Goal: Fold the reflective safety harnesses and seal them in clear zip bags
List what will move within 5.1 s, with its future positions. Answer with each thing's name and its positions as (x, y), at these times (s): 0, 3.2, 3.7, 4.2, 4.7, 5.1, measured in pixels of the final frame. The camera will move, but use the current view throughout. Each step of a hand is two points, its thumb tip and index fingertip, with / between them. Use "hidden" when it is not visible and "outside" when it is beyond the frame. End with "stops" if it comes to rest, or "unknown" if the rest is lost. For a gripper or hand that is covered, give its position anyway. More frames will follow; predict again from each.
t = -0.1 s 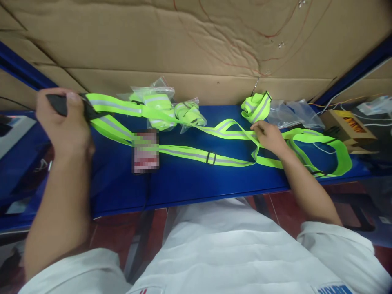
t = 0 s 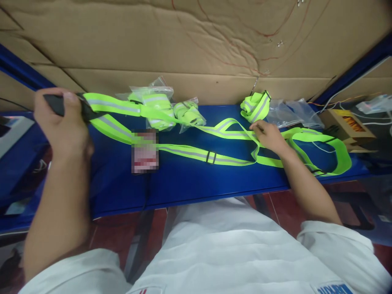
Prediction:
neon yellow reflective safety harness: (224, 135) (221, 130) (233, 136) (234, 135) (231, 131) (235, 131)
left hand: (73, 95)/(63, 96) (118, 112)/(100, 108) (114, 130)/(104, 102) (106, 138)/(133, 111) (143, 122)/(117, 114) (136, 118)/(115, 106)
right hand: (255, 128)/(250, 130) (219, 120)/(216, 117) unknown

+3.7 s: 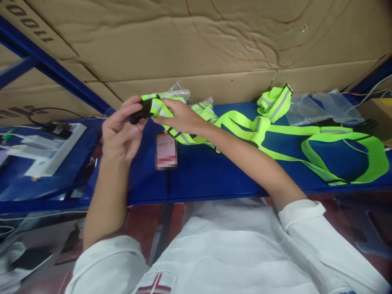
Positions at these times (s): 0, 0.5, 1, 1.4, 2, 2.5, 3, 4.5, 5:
neon yellow reflective safety harness: (248, 135) (249, 134) (246, 129) (251, 130) (250, 129) (245, 136) (243, 144) (243, 143) (235, 131)
left hand: (141, 132)/(134, 108) (135, 139)/(156, 114) (164, 124)/(144, 118) (158, 121)/(141, 111) (166, 141)/(154, 108) (179, 145)/(173, 124) (143, 117)/(135, 109) unknown

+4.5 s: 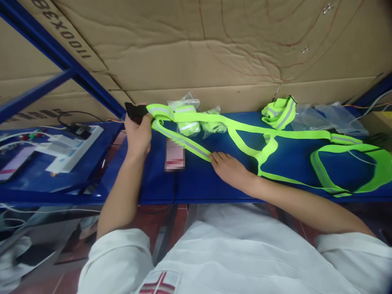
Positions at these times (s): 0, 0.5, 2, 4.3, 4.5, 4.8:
neon yellow reflective safety harness: (248, 149) (241, 137) (247, 150) (237, 153) (234, 153) (238, 153)
right hand: (216, 164)/(208, 159) (235, 153)/(233, 150) (280, 143)/(268, 142) outside outside outside

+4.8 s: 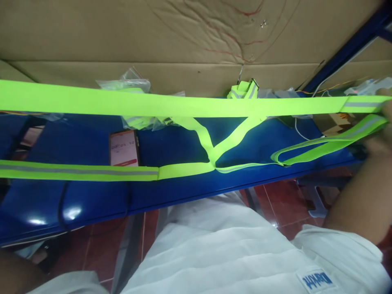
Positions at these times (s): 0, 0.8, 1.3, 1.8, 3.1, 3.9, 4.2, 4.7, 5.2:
neon yellow reflective safety harness: (208, 143) (200, 160) (199, 159) (205, 143) (218, 91) (224, 95) (212, 103) (211, 97) (217, 103)
right hand: (380, 98)/(377, 85) (205, 129)/(190, 100) (199, 115)/(186, 78) (192, 93)/(175, 10) unknown

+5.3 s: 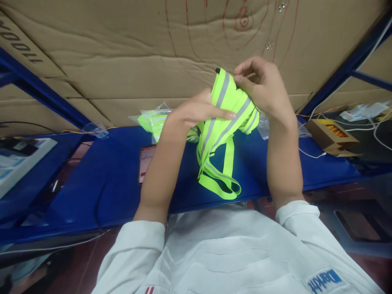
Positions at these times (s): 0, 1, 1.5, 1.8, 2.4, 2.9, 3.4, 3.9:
neon yellow reflective safety harness: (224, 124) (229, 113) (212, 127) (226, 108) (232, 123) (233, 126) (238, 125) (253, 101)
left hand: (242, 119)/(240, 102) (252, 129)/(247, 125) (240, 121)/(231, 119) (241, 122)/(245, 113) (246, 134)/(259, 121) (236, 132)/(242, 127) (254, 135)/(256, 125) (256, 134)/(254, 123)
right hand: (228, 69)/(236, 79) (234, 62)/(240, 90) (205, 109)/(211, 99) (232, 73)/(237, 83) (236, 88)/(243, 89) (255, 113)/(239, 78) (254, 110)/(243, 80) (262, 67)/(260, 69)

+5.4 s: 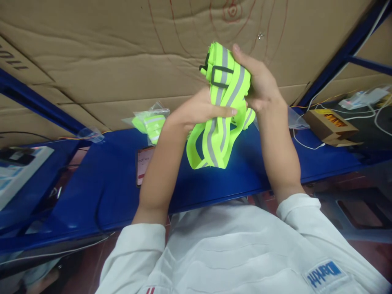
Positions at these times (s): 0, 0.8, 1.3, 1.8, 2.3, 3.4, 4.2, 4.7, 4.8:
neon yellow reflective safety harness: (222, 102) (210, 115) (226, 107) (232, 88) (235, 80) (243, 72) (233, 77) (246, 58) (237, 56)
left hand: (243, 116)/(241, 101) (228, 119)/(227, 105) (228, 106)/(224, 106) (232, 108)/(234, 95) (246, 115)/(245, 101) (248, 111)/(241, 105) (241, 120)/(230, 121) (205, 99)/(211, 63) (209, 77)/(216, 68)
right hand: (227, 48)/(223, 67) (207, 109)/(199, 84) (227, 98)/(219, 69) (235, 63)/(237, 59) (231, 58)/(236, 48) (242, 43)/(240, 58) (238, 53)/(235, 67) (254, 35)/(245, 26) (245, 47)/(234, 22)

